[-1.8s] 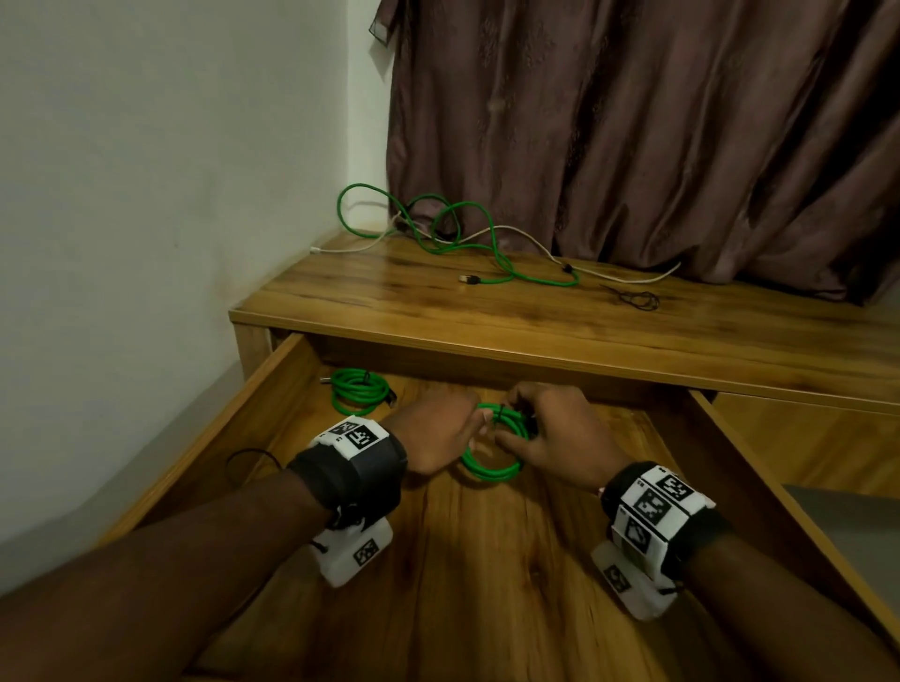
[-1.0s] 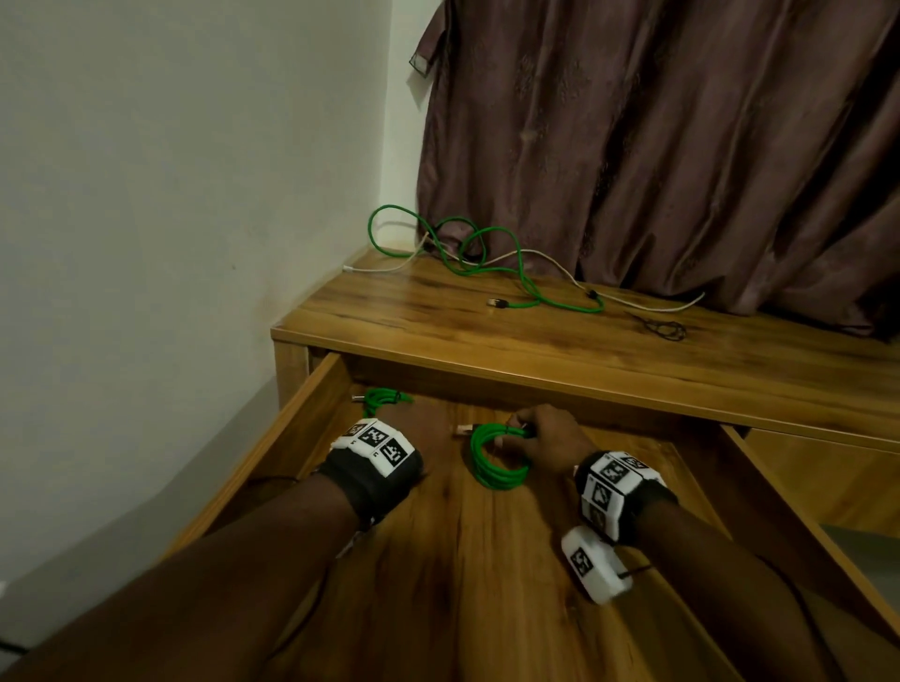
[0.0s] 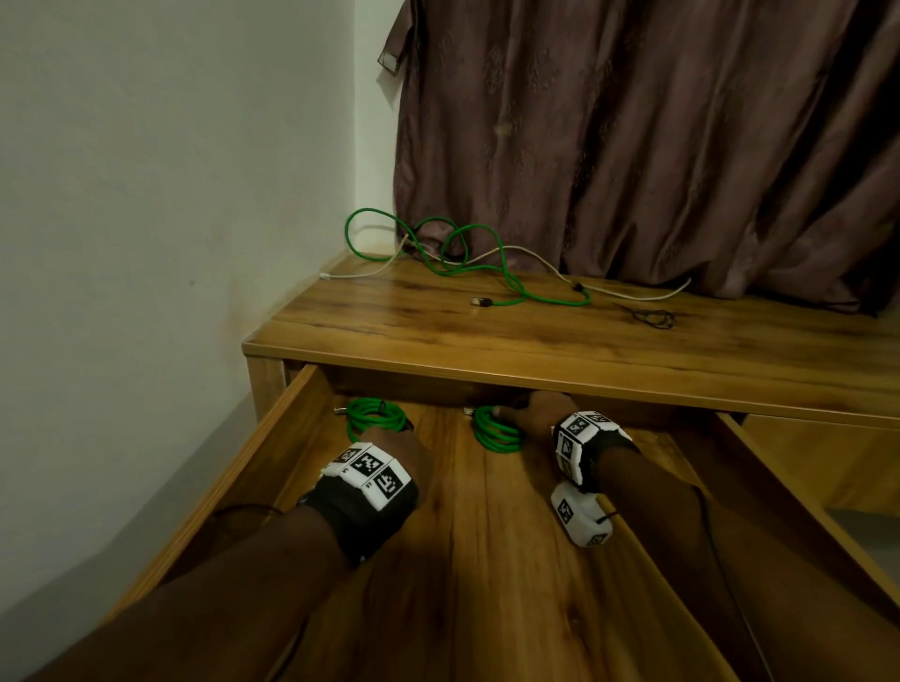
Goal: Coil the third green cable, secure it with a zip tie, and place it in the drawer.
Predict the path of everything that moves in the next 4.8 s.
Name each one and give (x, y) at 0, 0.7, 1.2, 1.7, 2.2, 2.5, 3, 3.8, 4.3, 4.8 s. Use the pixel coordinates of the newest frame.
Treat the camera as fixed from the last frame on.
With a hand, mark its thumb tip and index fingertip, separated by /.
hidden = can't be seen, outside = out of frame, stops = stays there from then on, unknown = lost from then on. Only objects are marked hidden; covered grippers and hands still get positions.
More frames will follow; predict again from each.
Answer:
green cable with black plugs: (491, 250) (491, 250) (491, 250) (492, 247) (524, 189) (555, 109) (503, 123) (681, 248) (641, 299) (668, 284)
left hand: (407, 472)/(399, 471) (505, 403)/(487, 404) (465, 259)/(451, 257) (469, 254)/(460, 250) (494, 185)/(496, 172) (516, 78)/(514, 73) outside (702, 225)/(699, 194) (579, 386)/(605, 324) (555, 381)/(570, 353)
right hand: (493, 407)/(519, 421) (597, 439)/(601, 374) (594, 426)/(605, 363) (595, 491)/(596, 415) (602, 503)/(602, 427) (601, 414)/(610, 345) (581, 415)/(589, 363) (691, 323)/(704, 294) (727, 335)/(699, 331) (757, 338)/(727, 336)

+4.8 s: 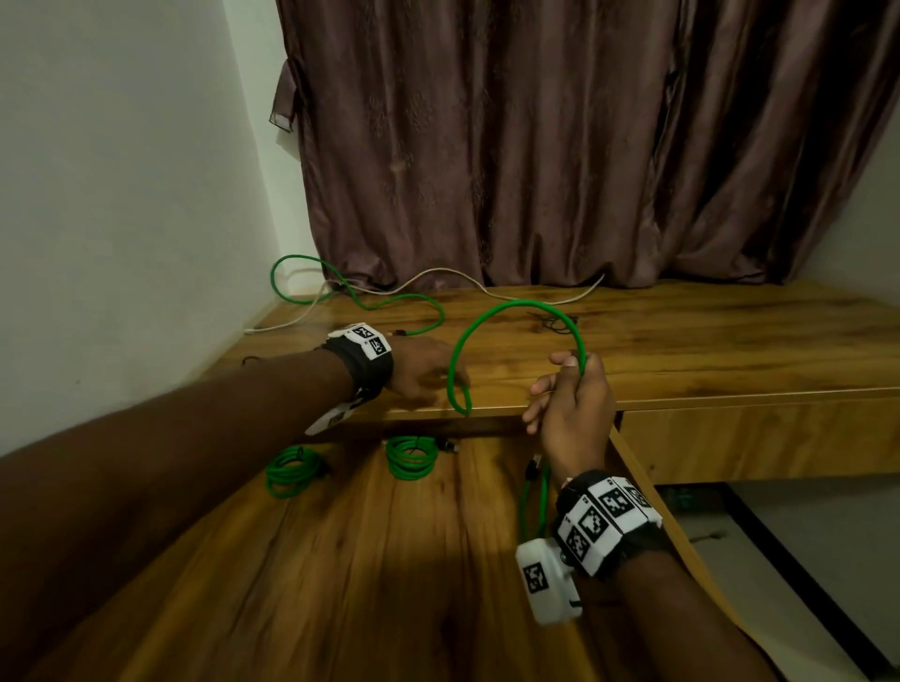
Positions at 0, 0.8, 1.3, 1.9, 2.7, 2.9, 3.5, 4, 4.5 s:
green cable with black plugs: (534, 305) (482, 295) (375, 378) (409, 484) (372, 476) (378, 475) (349, 509) (360, 505) (362, 501)
left hand: (436, 413)/(458, 380) (378, 303)/(393, 311) (344, 341)/(382, 334) (418, 502)/(413, 547) (318, 364)/(360, 343) (341, 395)/(351, 365) (334, 401)/(354, 388) (366, 428)/(392, 421) (370, 423)/(373, 399)
right hand: (577, 359)/(557, 359) (540, 388)/(543, 392) (453, 420)/(463, 375) (420, 460)/(412, 453) (364, 480)/(356, 474) (356, 488)/(354, 489) (335, 530)/(353, 544) (345, 518)/(367, 544) (344, 515)/(408, 534)

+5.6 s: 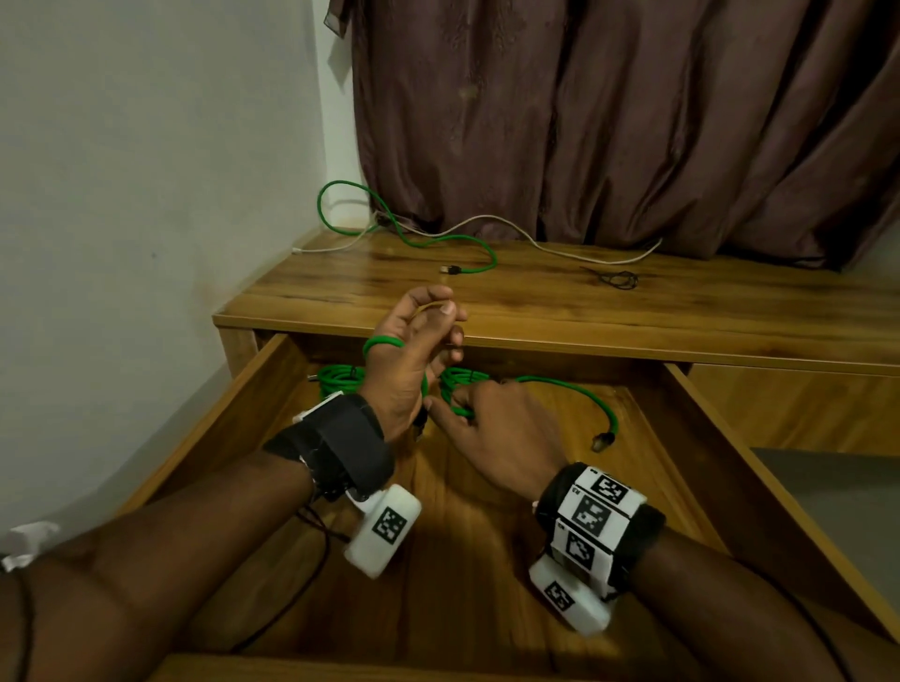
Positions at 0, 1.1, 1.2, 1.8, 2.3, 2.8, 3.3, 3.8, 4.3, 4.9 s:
green cable with black plugs: (426, 391) (476, 430) (484, 439) (493, 443) (407, 371) (420, 377) (456, 424) (514, 477) (507, 475) (416, 366)
left hand: (449, 312)/(448, 298) (517, 506)/(500, 523) (530, 520)/(510, 539) (593, 489)/(620, 475) (421, 285)/(451, 277) (465, 360)/(459, 401) (510, 480)/(479, 496) (549, 569)/(525, 571) (582, 559)/(557, 543) (486, 342)/(497, 360)
right hand: (429, 397)/(474, 435) (501, 408)/(527, 403) (504, 403)/(531, 401) unknown

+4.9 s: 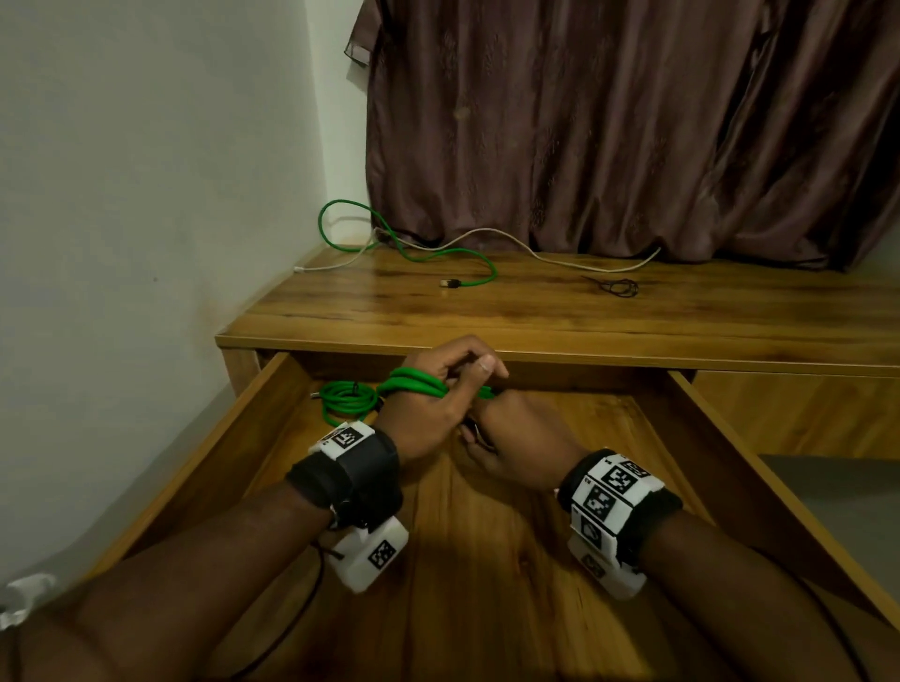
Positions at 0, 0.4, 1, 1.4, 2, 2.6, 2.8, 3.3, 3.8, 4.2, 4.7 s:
green cable with black plugs: (416, 382) (413, 377) (401, 376) (397, 387) (486, 457) (431, 413) (402, 399) (416, 407) (437, 415) (420, 398) (424, 394)
left hand: (485, 357)/(496, 374) (471, 352)/(473, 355) (482, 415)/(453, 377) (446, 423)/(455, 408) (515, 526)/(508, 547) (473, 355)/(465, 390) (413, 327)/(412, 354) (444, 343)/(441, 374) (466, 347)/(466, 380) (428, 344)/(440, 336) (407, 323)/(438, 319)
right hand: (464, 431)/(472, 424) (479, 421)/(472, 406) (476, 418)/(502, 423) (484, 380)/(464, 396) (478, 376)/(470, 414) (456, 425)/(440, 433) (439, 436)/(432, 446) (470, 401)/(453, 366) (464, 435)/(441, 440) (442, 436)/(426, 421) (437, 439)/(445, 420)

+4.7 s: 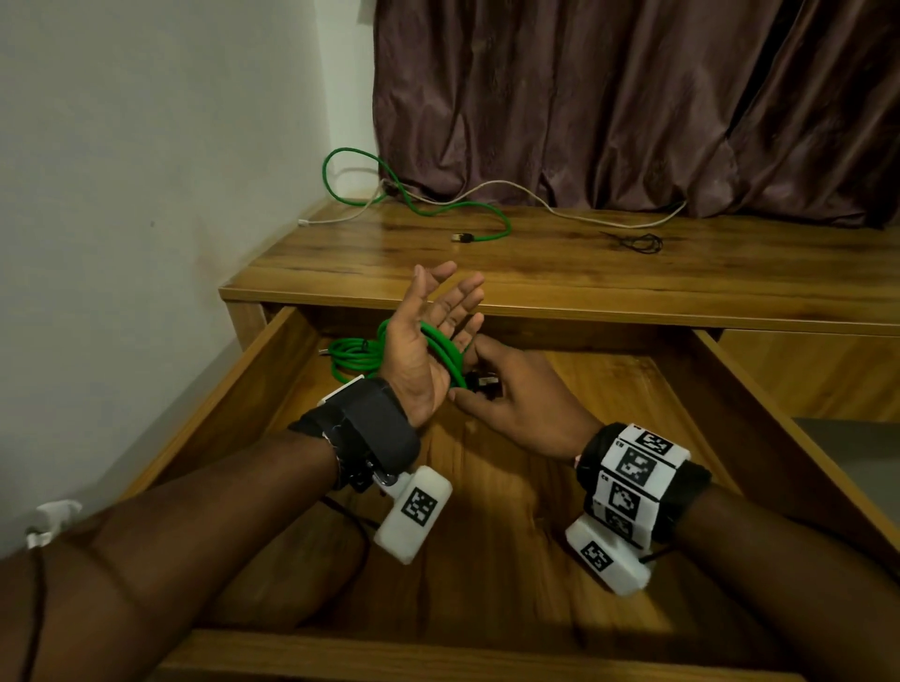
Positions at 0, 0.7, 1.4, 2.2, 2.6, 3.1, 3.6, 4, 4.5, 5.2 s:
green cable with black plugs: (439, 347) (460, 345) (462, 352) (485, 376) (513, 363) (503, 360) (507, 367) (513, 377) (518, 399) (495, 337)
left hand: (421, 272)/(453, 269) (457, 288)/(483, 286) (457, 294)/(507, 327) (523, 326)/(526, 355) (519, 340)/(528, 354) (521, 398)/(500, 413) (505, 411)/(494, 402) (506, 416)/(500, 408) (510, 429)/(496, 437) (477, 296)/(485, 339)
right hand: (452, 394)/(460, 375) (476, 379)/(481, 357) (462, 365)/(466, 372) (481, 354)/(513, 403) (521, 332)/(537, 388) (519, 333)/(523, 400) (503, 341)/(517, 344) (506, 344)/(514, 339) (509, 356)/(516, 357) (527, 307)/(507, 300)

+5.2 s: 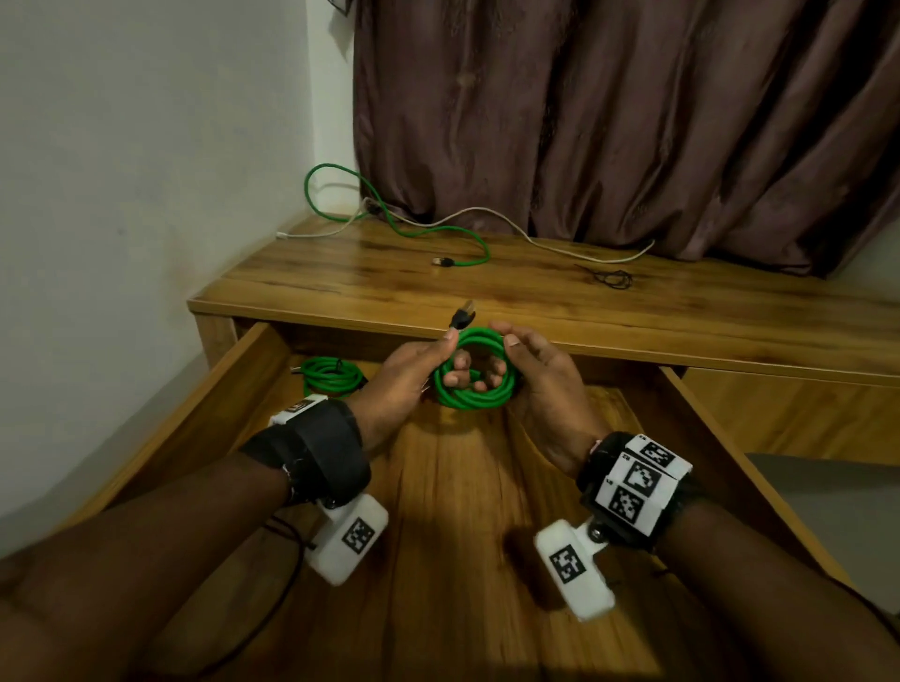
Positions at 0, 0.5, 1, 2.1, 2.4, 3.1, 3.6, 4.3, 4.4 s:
green cable with black plugs: (474, 368) (491, 396) (481, 417) (490, 412) (489, 407) (495, 414) (492, 394) (505, 367) (513, 359)
left hand: (458, 328)/(464, 370) (472, 355)/(500, 369) (471, 387)/(479, 398) (490, 396)/(497, 399) (477, 413)/(482, 350) (478, 407)/(482, 371) (476, 406)/(473, 371) (478, 353)/(471, 334) (484, 347)/(476, 330)
right hand: (506, 340)/(487, 331) (502, 353)/(495, 368) (482, 377)/(476, 389) (497, 362)/(486, 377) (497, 359)/(487, 376) (503, 359)/(488, 390) (508, 340)/(489, 355) (547, 402)/(555, 339) (554, 380)/(558, 329)

